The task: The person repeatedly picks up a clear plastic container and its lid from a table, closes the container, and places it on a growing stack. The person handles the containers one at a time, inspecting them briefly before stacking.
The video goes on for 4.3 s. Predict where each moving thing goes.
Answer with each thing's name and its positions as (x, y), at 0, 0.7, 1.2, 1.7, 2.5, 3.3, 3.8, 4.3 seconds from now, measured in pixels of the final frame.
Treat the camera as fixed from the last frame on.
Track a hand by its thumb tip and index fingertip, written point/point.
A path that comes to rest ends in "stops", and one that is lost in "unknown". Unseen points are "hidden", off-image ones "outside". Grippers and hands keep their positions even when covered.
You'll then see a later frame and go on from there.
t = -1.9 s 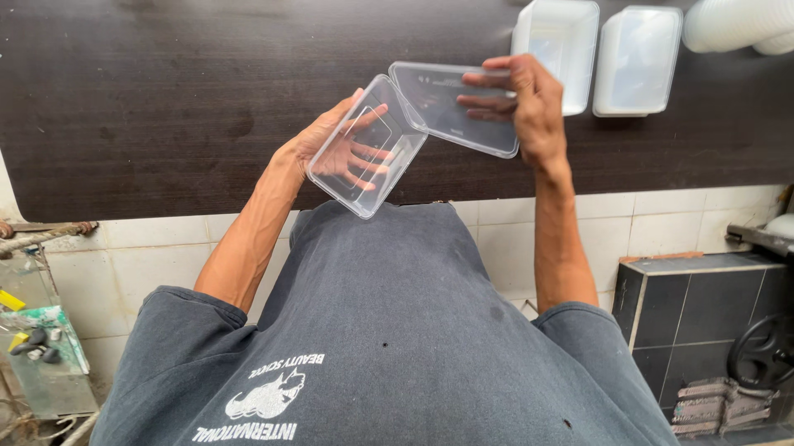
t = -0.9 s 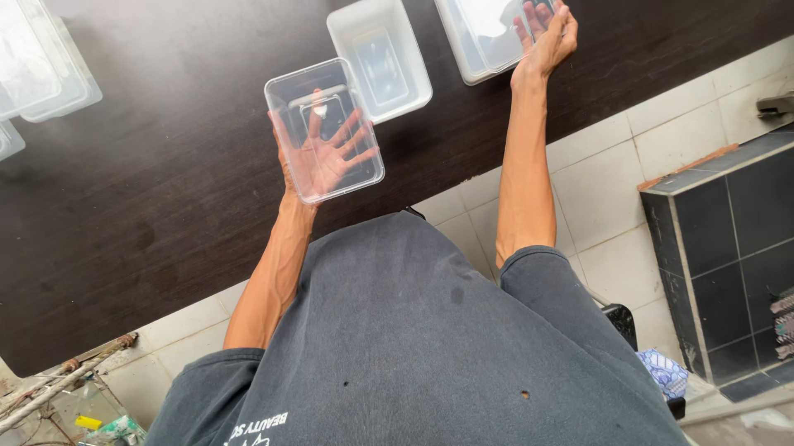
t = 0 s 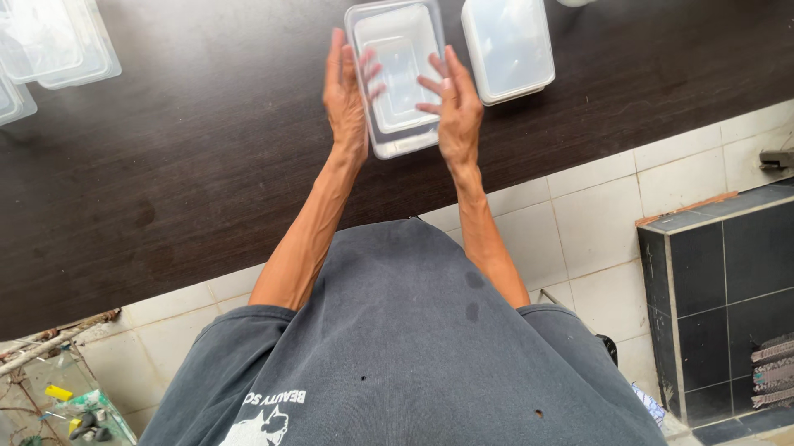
clear rectangular plastic container: (399, 78) (371, 77) (335, 94) stops
clear rectangular plastic container: (68, 42) (68, 42) (68, 42) (68, 42) outside outside (75, 186) (26, 186)
clear rectangular plastic lid: (63, 35) (63, 35) (63, 35) (63, 35) outside outside (49, 171) (5, 178)
left hand: (348, 66)/(342, 34) (374, 92)/(341, 57) (151, 140)/(107, 128) (60, 89)/(9, 73) (46, 84)/outside (61, 152)/(1, 160) (124, 200)/(71, 175) (62, 219)/(19, 176)
right hand: (440, 80)/(444, 48) (419, 80)/(423, 47) (265, 2)/outside outside (53, 23)/outside (112, 97)/(47, 105) (170, 137)/(127, 111) (164, 166)/(157, 130)

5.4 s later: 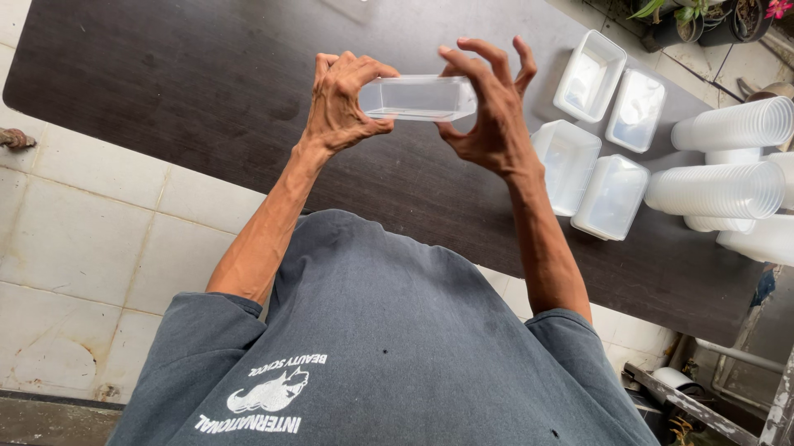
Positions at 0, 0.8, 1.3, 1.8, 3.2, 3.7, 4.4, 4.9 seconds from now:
clear rectangular plastic container: (416, 99) (419, 98) (418, 97) (394, 78) (383, 89) (374, 114) (494, 182) (504, 175)
clear rectangular plastic lid: (416, 81) (420, 75) (421, 72) (396, 73) (384, 84) (401, 68) (581, 220) (579, 193)
left hand: (409, 124)/(394, 84) (403, 127)/(404, 61) (402, 121)/(385, 34) (308, 57)/(366, 19) (314, 64)/(371, 38) (328, 53)/(392, 47) (493, 129)/(516, 156) (509, 124)/(527, 146)
right hand: (432, 117)/(445, 46) (455, 121)/(481, 45) (452, 122)/(475, 72) (410, 156)/(399, 141) (341, 170)/(329, 128) (435, 126)/(412, 99) (602, 246)/(599, 238) (603, 209)/(601, 204)

